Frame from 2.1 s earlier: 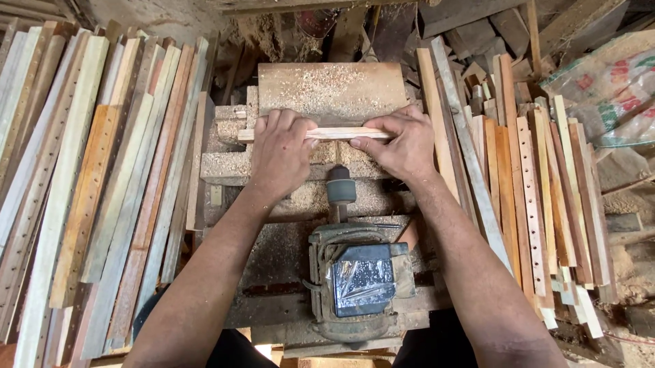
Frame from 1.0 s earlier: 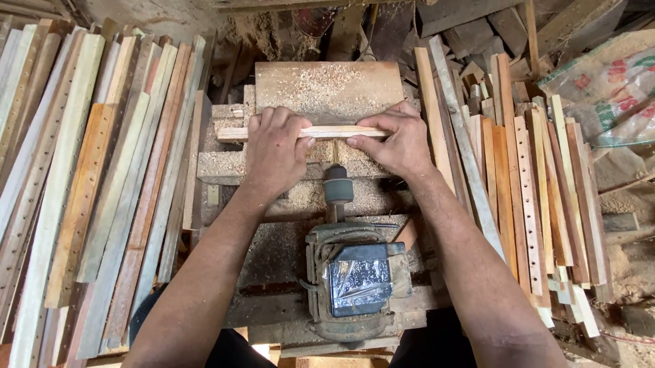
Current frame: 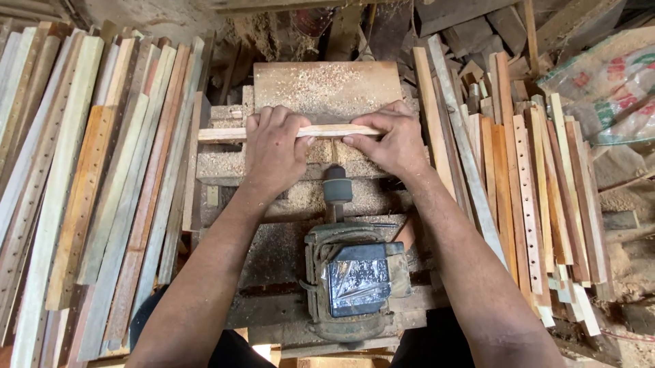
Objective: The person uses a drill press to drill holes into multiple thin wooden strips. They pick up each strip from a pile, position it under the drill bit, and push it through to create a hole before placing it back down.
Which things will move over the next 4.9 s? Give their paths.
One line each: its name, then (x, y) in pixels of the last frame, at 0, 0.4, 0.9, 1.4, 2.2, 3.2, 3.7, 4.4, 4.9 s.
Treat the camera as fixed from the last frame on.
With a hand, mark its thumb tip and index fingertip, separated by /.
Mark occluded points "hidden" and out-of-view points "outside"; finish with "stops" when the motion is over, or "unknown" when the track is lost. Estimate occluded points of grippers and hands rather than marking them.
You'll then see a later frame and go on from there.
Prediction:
pale wooden strip with a brown drilled face: (297, 132) (295, 134) (280, 131) (279, 135) (263, 134) (248, 131) (247, 136) (238, 137) (45, 196)
left hand: (309, 136)/(307, 132) (309, 137)/(308, 133) (308, 136)/(307, 127) (310, 138)/(309, 132) (314, 140)/(309, 130) (308, 135)/(310, 127) (309, 138)/(310, 132) (252, 143)/(237, 130) (104, 190)/(76, 191)
right hand: (345, 138)/(352, 125) (348, 140)/(355, 127) (349, 139)/(354, 123) (348, 141)/(355, 128) (349, 138)/(353, 124) (343, 139)/(344, 124) (344, 141)/(344, 126) (341, 131)/(341, 121) (56, 172)/(88, 170)

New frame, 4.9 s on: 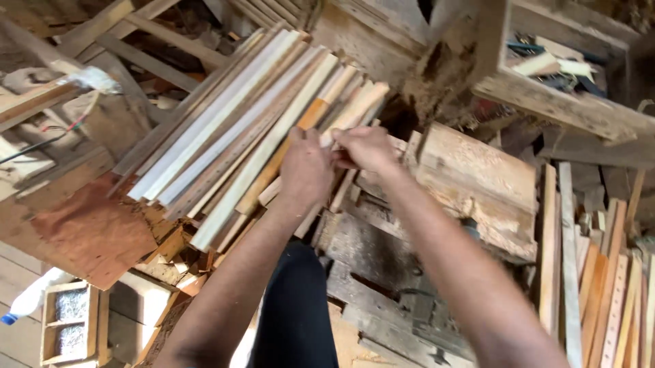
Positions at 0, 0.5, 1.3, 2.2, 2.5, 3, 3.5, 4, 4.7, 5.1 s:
pale wooden strip with a brown drilled face: (323, 143) (248, 167) hidden hidden hidden (264, 143) stops
tan wooden strip with a reddish-brown face: outside outside outside outside outside (513, 198) (515, 207) (534, 216) (535, 217) (565, 215)
left hand: (335, 155)/(318, 147) (270, 146)/(259, 144) (570, 269)/(587, 258) outside outside (463, 175)/(466, 167) (448, 186)/(460, 178) (470, 192)/(479, 187) (470, 194)/(480, 187) (494, 194)/(504, 189)
right hand: (332, 133)/(337, 139) (270, 133)/(268, 136) (570, 257)/(562, 252) outside outside (529, 212)/(531, 199) (507, 207)/(512, 197) (498, 205)/(506, 197) (498, 205)/(509, 197) (549, 196)/(533, 209)

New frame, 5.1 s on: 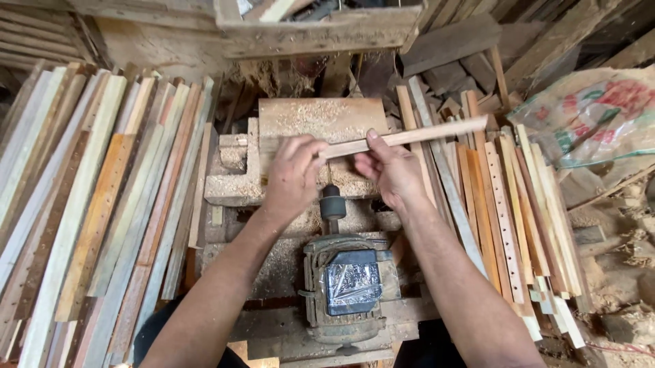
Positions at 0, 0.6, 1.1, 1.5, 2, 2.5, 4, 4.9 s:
tan wooden strip with a reddish-brown face: (402, 138) (322, 143) (375, 149) (388, 150) (388, 151) (386, 152) (378, 154) (368, 153)
left hand: (320, 155)/(328, 145) (287, 143)/(285, 134) (304, 159)/(311, 151) (316, 162)/(320, 151) (317, 161)/(320, 152) (318, 164)/(321, 157) (313, 163)/(313, 158) (309, 161)/(311, 155)
right hand: (369, 130)/(370, 148) (376, 159)/(370, 146) (352, 161)/(353, 146) (344, 158)/(350, 149) stops

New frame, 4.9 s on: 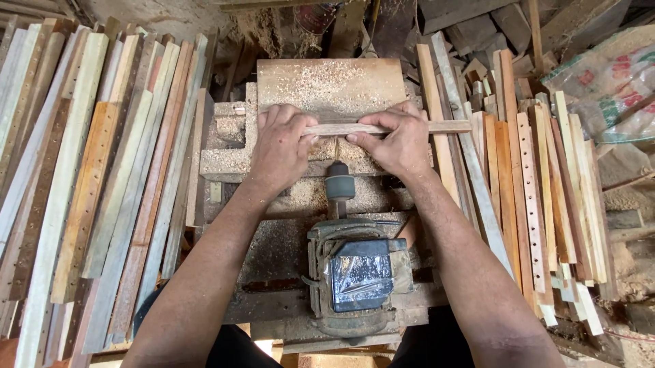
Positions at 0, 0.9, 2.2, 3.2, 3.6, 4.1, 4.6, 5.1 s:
tan wooden strip with a reddish-brown face: (381, 128) (367, 127) (351, 127) (331, 127) (329, 129) (315, 127) (314, 131) (299, 128)

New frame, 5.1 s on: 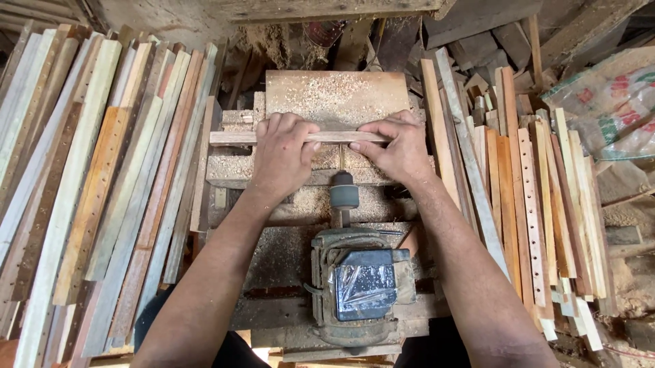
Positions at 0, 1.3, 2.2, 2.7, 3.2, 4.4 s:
tan wooden strip with a reddish-brown face: (306, 137) (292, 137) (275, 137) (274, 140) (260, 137) (259, 143)

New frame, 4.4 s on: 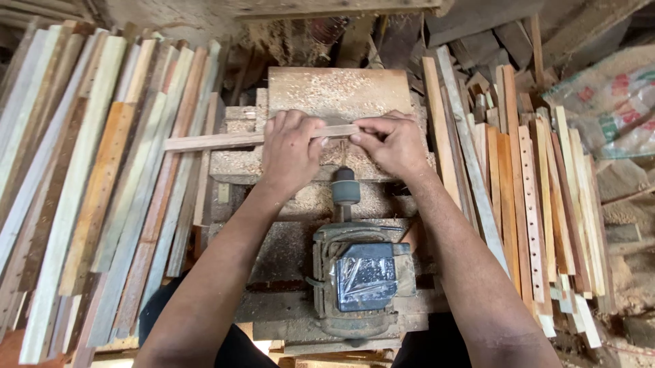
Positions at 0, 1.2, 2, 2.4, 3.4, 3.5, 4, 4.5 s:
tan wooden strip with a reddish-brown face: (261, 138) (382, 134) (414, 132) (414, 135) (401, 130) (400, 132) stops
left hand: (323, 142)/(321, 130) (308, 139)/(316, 129) (328, 137)/(333, 127) (328, 138)/(332, 131) (314, 136)/(321, 123) (315, 136)/(321, 127) (317, 137)/(321, 132) (320, 139)/(322, 135)
right hand: (351, 141)/(353, 126) (356, 140)/(357, 122) (360, 134)/(375, 130) (362, 134)/(376, 133) (367, 134)/(381, 127) (365, 134)/(380, 129) (366, 134)/(381, 133) (368, 138)/(382, 137)

